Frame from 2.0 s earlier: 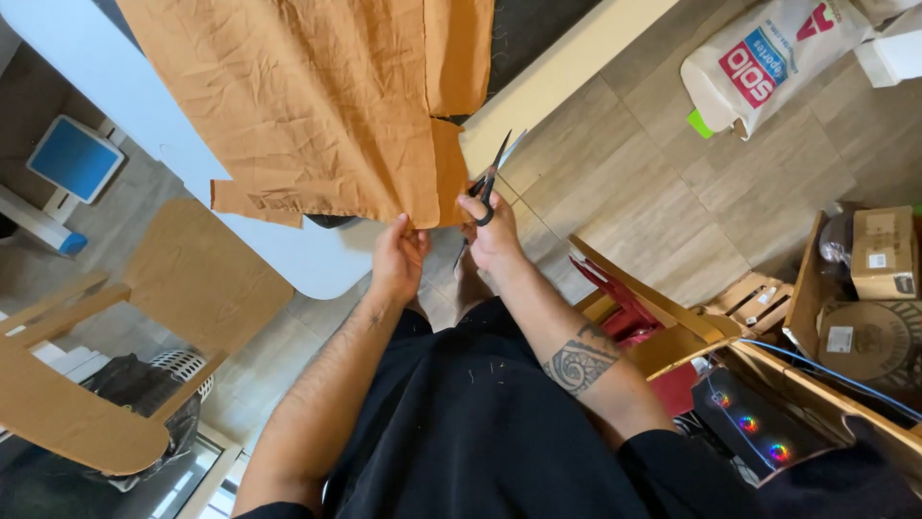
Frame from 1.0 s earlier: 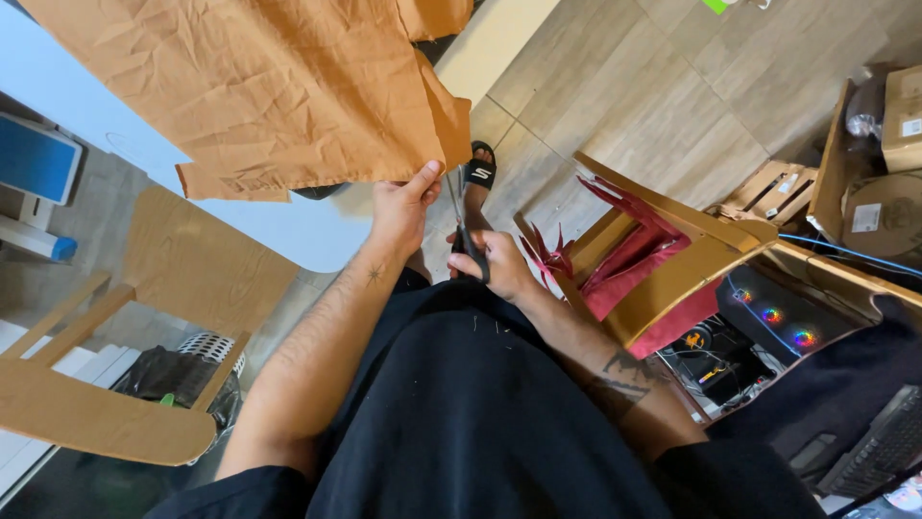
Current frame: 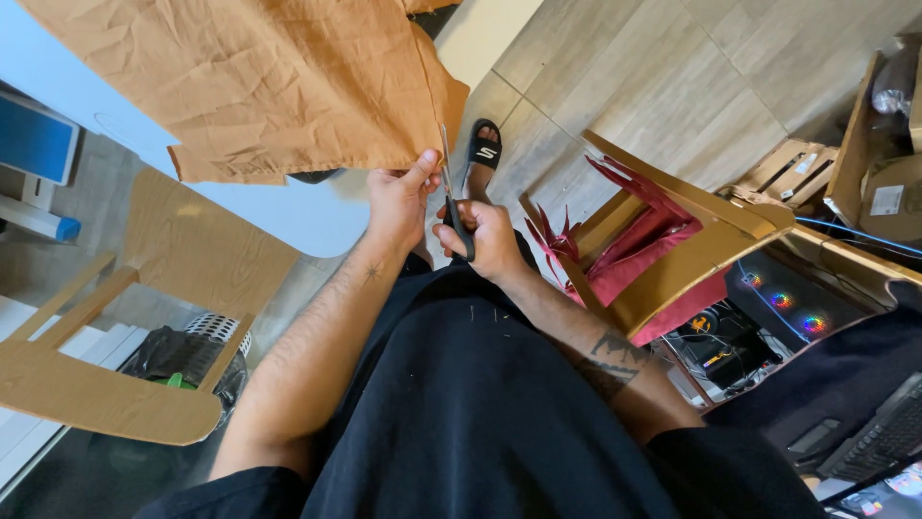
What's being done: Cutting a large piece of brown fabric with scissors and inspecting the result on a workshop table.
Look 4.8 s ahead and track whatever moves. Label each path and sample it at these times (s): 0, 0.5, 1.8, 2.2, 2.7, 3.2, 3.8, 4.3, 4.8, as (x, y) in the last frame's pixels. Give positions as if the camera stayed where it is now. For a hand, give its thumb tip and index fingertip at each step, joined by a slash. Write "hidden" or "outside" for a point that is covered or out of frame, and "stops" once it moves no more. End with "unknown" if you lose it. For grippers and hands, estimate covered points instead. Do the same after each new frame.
black-handled scissors: (451, 199) (449, 203) (448, 194) (442, 178) (437, 163) (435, 148) (427, 133) (419, 125) (414, 110)
large brown fabric piece: (274, 72) (272, 78) (275, 83) (270, 82) (266, 77) (263, 71) (257, 67) (247, 64) (242, 67)
left hand: (435, 148)/(428, 151) (431, 152)/(423, 154) (428, 160)/(421, 149) (428, 160)/(420, 147) (428, 156)/(422, 148) (435, 162)/(430, 150) (428, 169)/(420, 147) stops
right hand: (435, 230)/(437, 220) (432, 233)/(436, 226) (432, 226)/(434, 220) (428, 213)/(432, 209) (421, 200)/(427, 199) (418, 188)/(430, 194) (409, 171)/(425, 180) (399, 161)/(417, 171) (393, 142)/(415, 156)

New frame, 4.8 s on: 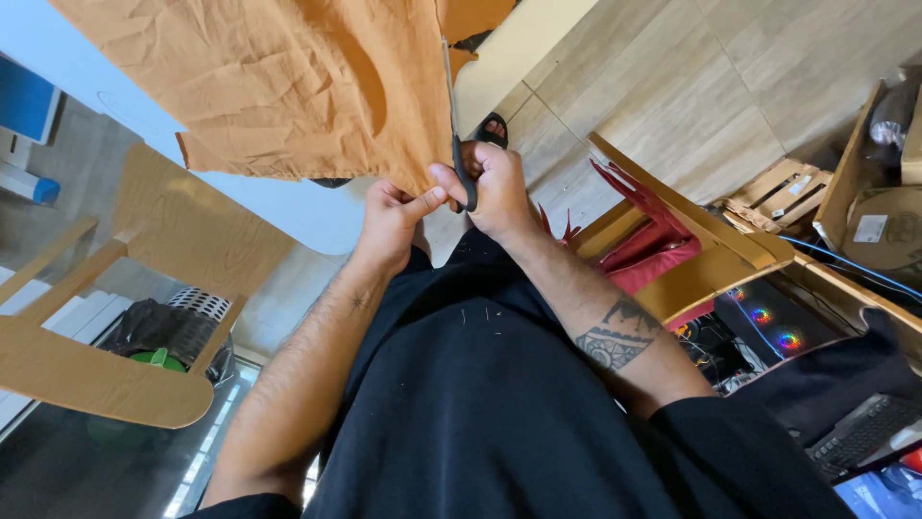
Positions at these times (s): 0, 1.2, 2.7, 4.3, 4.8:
black-handled scissors: (455, 134) (454, 95) outside outside outside
large brown fabric piece: (281, 75) (273, 39) outside hidden hidden
left hand: (456, 189)/(444, 177) (455, 187)/(444, 174) outside unknown
right hand: (431, 165)/(450, 179) (429, 128)/(449, 141) outside (559, 6)/outside outside

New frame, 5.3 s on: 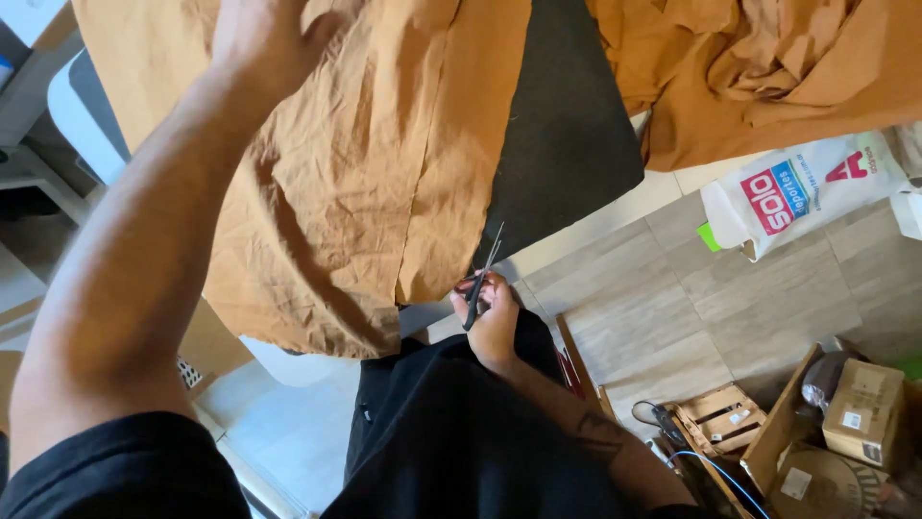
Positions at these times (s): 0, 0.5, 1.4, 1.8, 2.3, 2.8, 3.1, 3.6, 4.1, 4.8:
black-handled scissors: (481, 278) (475, 282) (490, 298) (489, 310) (467, 364) (450, 378) (449, 388) (433, 399) (401, 376) (398, 360)
large brown fabric piece: hidden (311, 188) (302, 210) (304, 215) (290, 224) (286, 209) (287, 208) (282, 254) (281, 285) (267, 296)
right hand: (453, 296)/(474, 275) (444, 290)/(468, 285) (460, 303)/(481, 294) (461, 315)/(483, 305) (440, 373)/(456, 358) (429, 396)/(440, 376) (425, 419)/(453, 390) (412, 426)/(423, 403) (376, 402)/(383, 405) (366, 376)/(384, 384)

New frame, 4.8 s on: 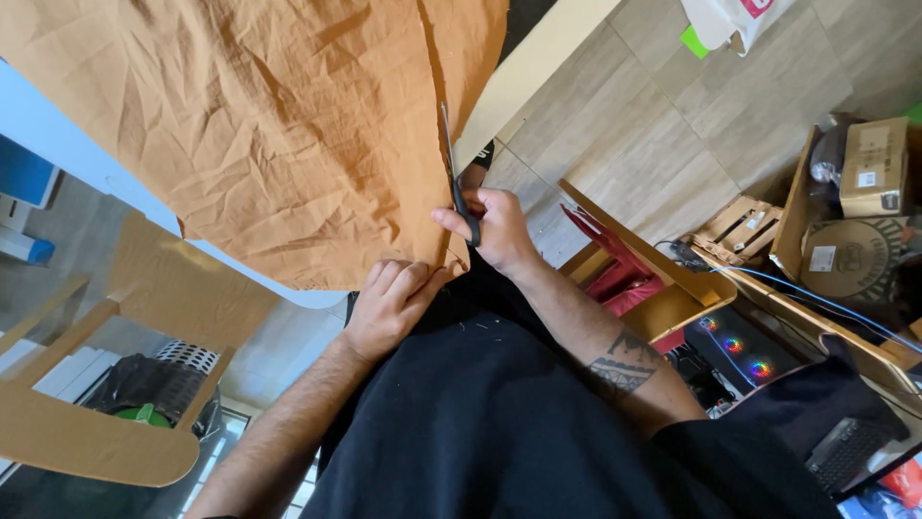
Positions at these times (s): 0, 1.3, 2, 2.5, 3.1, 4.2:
black-handled scissors: (455, 182) (457, 166) (453, 141) (454, 124) (455, 121) (450, 106)
large brown fabric piece: (267, 115) (263, 128) (259, 131) (249, 129) (236, 117) (242, 118)
left hand: (441, 281)/(447, 270) (432, 282)/(431, 278) (428, 284)/(427, 281) (422, 290)/(423, 285) (412, 298)/(419, 288) (419, 297)/(423, 290)
right hand: (426, 213)/(447, 220) (438, 193)/(463, 210) (435, 171)/(466, 191) (434, 154)/(468, 172) (436, 153)/(464, 171) (432, 137)/(466, 157)

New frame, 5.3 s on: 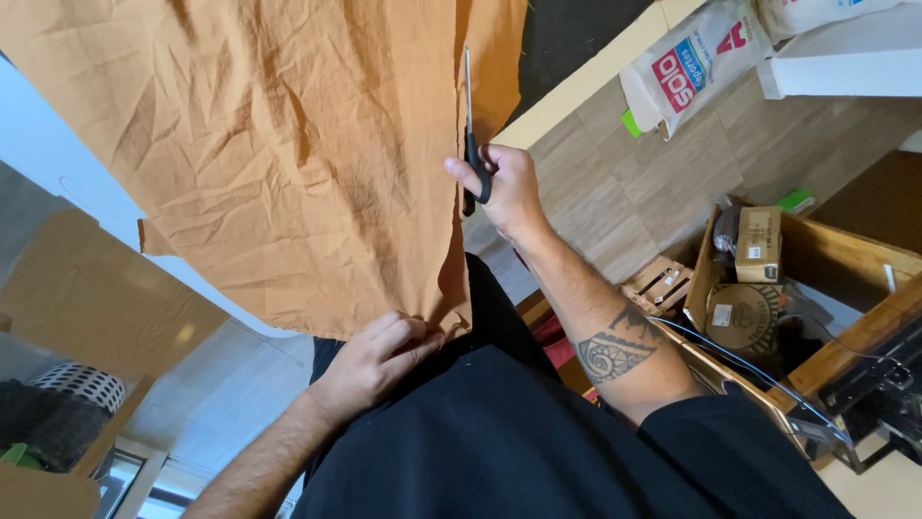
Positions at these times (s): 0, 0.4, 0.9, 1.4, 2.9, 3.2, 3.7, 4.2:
black-handled scissors: (470, 134) (470, 128) (474, 141) (472, 133) (471, 76) (471, 49) (467, 31) (468, 25)
large brown fabric piece: (281, 137) (284, 137) (277, 138) (278, 146) (249, 8) outside outside outside
right hand: (451, 161)/(479, 186) (452, 157)/(479, 182) (454, 169)/(477, 191) (456, 157)/(482, 180) (444, 100)/(486, 126) (443, 83)/(492, 106) (439, 61)/(487, 85) (439, 59)/(486, 86)

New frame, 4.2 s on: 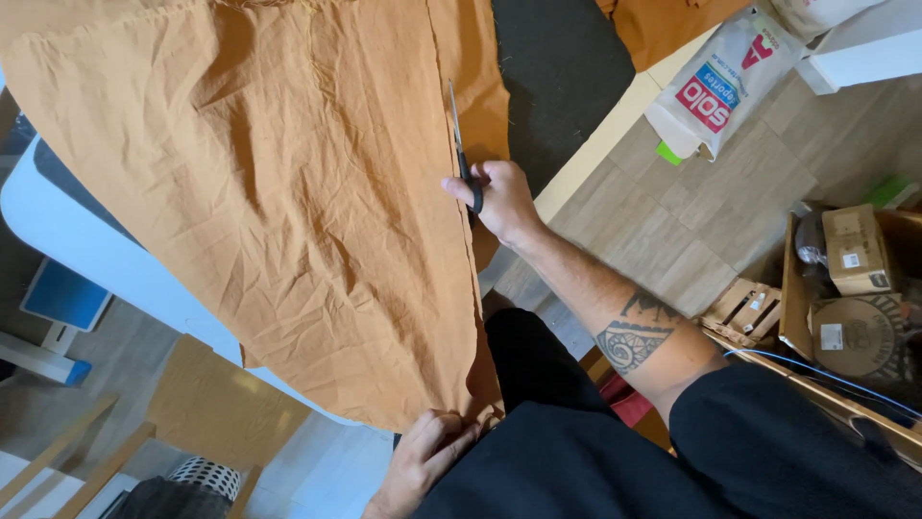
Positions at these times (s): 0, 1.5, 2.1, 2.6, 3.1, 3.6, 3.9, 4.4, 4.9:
black-handled scissors: (461, 154) (456, 144) (466, 136) (464, 141) (463, 136) (452, 123) (453, 121) (466, 121) (481, 122)
large brown fabric piece: (281, 180) (264, 123) (262, 22) (309, 69) (259, 44) (258, 95) (264, 108) (264, 111) (267, 104)
left hand: (468, 441)/(478, 421) (452, 338)/(454, 320) outside outside (408, 91)/(390, 68) (424, 153)/(413, 156) (455, 192)/(433, 192) (446, 177)/(437, 180) (421, 188)/(417, 198)
right hand: (443, 184)/(485, 196) (439, 169)/(471, 186) (454, 158)/(483, 169) (451, 165)/(478, 173) (448, 159)/(469, 172) (442, 148)/(458, 161) (441, 149)/(448, 154) (455, 152)/(461, 147) (474, 156)/(477, 151)

